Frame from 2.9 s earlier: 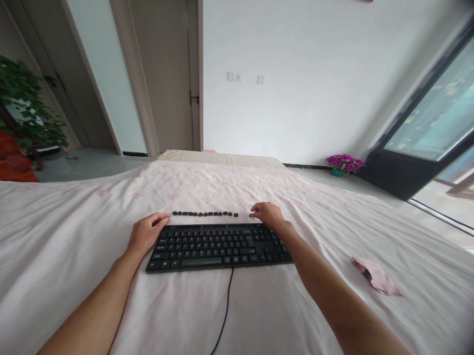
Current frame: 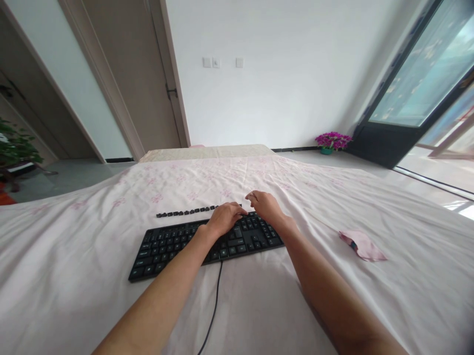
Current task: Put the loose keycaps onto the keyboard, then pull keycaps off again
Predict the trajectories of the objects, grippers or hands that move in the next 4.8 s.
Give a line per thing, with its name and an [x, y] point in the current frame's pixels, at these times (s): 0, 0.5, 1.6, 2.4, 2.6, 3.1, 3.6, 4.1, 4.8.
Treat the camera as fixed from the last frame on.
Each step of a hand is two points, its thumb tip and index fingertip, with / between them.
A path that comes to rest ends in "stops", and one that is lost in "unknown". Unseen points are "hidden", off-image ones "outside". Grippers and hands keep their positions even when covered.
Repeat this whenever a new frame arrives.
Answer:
black keycap puller with wire loops: hidden hidden hidden hidden hidden [235, 226] [226, 237] [225, 236] [221, 237]
black keycap: hidden [239, 206] [235, 206] [246, 200] [241, 199] [217, 213] [211, 224] stops
left hand: [240, 215]/[248, 215] [238, 210]/[237, 207] [235, 205]/[233, 206] [219, 219]/[222, 216] [219, 214]/[222, 210] [214, 219]/[217, 210] [207, 225]/[211, 221] stops
right hand: [250, 196]/[247, 200] [243, 209]/[241, 212] [238, 207]/[236, 205] [250, 201]/[248, 201] [243, 200]/[242, 200] [220, 216]/[221, 216] [214, 226]/[214, 228] [211, 227]/[214, 229] [208, 232]/[212, 235]

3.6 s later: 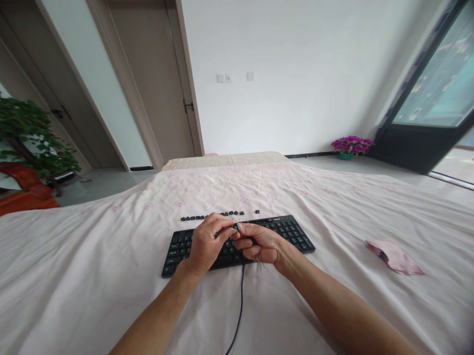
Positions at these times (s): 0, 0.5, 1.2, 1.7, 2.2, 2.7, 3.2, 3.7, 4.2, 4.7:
black keycap: [236, 227] [234, 227] [233, 228] hidden hidden hidden [229, 231] [230, 233] [231, 236] [229, 232]
left hand: [233, 228]/[236, 224] [230, 229]/[233, 224] [232, 231]/[233, 224] [232, 231]/[234, 226] [232, 236]/[234, 228] [231, 238]/[232, 230] [229, 236]/[232, 228] [230, 237]/[231, 230] [232, 240]/[232, 233] [228, 234]/[230, 230]
right hand: [240, 229]/[238, 231] [236, 230]/[238, 233] [234, 235]/[236, 238] [229, 239]/[234, 242] [230, 239]/[234, 243] [230, 239]/[233, 243] [233, 233]/[233, 237] [234, 236]/[236, 239] [236, 238]/[237, 243] [233, 235]/[236, 237]

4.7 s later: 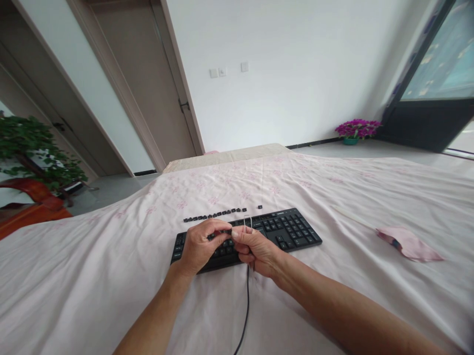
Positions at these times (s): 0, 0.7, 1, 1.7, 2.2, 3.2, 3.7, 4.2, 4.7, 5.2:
black keycap puller with wire loops: [249, 238] [251, 226] [250, 227] hidden hidden hidden hidden hidden hidden hidden
black keycap: [229, 232] [229, 233] [228, 232] [228, 230] [229, 229] [230, 229] [230, 228] [232, 232] [266, 205] [265, 206]
left hand: [228, 234]/[230, 229] [227, 234]/[229, 229] [227, 233]/[227, 224] [225, 232]/[226, 224] [228, 231]/[226, 217] [226, 230]/[228, 227] [226, 230]/[227, 228] [230, 234]/[231, 232] [230, 236]/[233, 232] [231, 237]/[234, 235]
right hand: [233, 235]/[238, 236] [230, 236]/[234, 233] [229, 235]/[232, 232] [232, 229]/[233, 230] [233, 231]/[234, 228] [234, 230]/[234, 228] [234, 229]/[234, 228] [236, 232]/[237, 233] [271, 204]/[271, 205] [269, 205]/[269, 204]

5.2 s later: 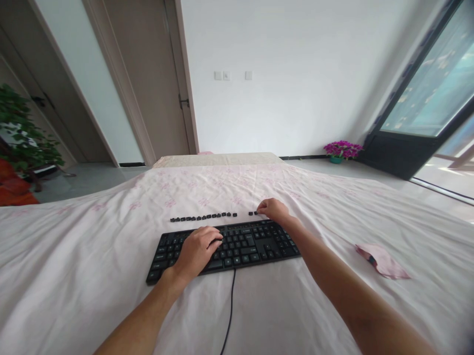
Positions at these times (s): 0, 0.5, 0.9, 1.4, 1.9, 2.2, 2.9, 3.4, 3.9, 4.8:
black keycap puller with wire loops: hidden hidden [272, 198] [275, 212] [268, 214] [265, 213] [270, 212] hidden hidden hidden
left hand: [220, 241]/[222, 240] [219, 242]/[223, 240] [220, 241]/[223, 240] [239, 235]/[243, 231] [262, 226]/[262, 219] [266, 223]/[263, 222] [266, 221]/[265, 221] [257, 220]/[260, 217] [232, 232]/[237, 232] [236, 222]/[233, 217]
right hand: [259, 212]/[260, 211] [259, 214]/[259, 211] [268, 193]/[264, 203] [276, 196]/[269, 207] [263, 199]/[263, 208] [259, 199]/[261, 207] [270, 197]/[263, 208] [269, 196]/[265, 203] [266, 222]/[265, 222] [239, 216]/[237, 217]

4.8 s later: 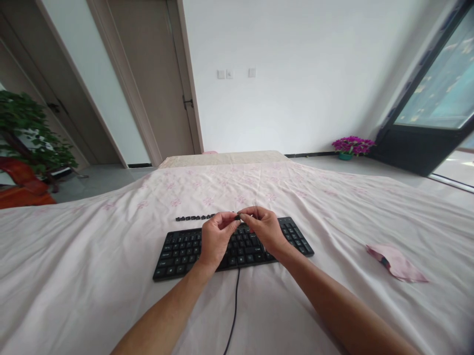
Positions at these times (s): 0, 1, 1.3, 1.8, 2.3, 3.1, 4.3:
left hand: [239, 221]/[236, 216] [232, 222]/[231, 221] [232, 222]/[229, 223] [231, 222]/[228, 226] [230, 222]/[228, 225] [233, 225]/[230, 227] [231, 223]/[229, 221]
right hand: [242, 215]/[240, 216] [237, 219]/[236, 219] stops

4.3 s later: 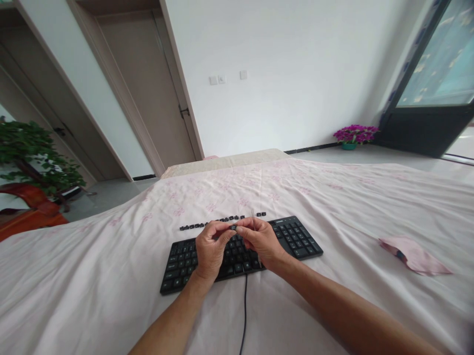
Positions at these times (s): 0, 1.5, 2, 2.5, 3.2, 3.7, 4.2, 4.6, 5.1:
black keycap puller with wire loops: [256, 238] [251, 231] [250, 231] [254, 226] hidden hidden hidden [285, 216] [266, 216]
black keycap: [233, 228] [234, 230] [235, 232] [238, 236] [269, 211] [267, 213] [267, 215] [267, 215] hidden
left hand: [233, 229]/[230, 227] [234, 234]/[231, 229] [235, 234]/[232, 232] [241, 239]/[238, 237] [236, 239]/[237, 230] [236, 238]/[237, 232] [237, 238]/[236, 229] [237, 238]/[236, 233] [244, 229]/[252, 225]
right hand: [237, 227]/[238, 228] [237, 230]/[236, 227] [237, 228]/[238, 230] [243, 236]/[243, 236] [274, 209]/[275, 210] [273, 213]/[272, 212] unknown

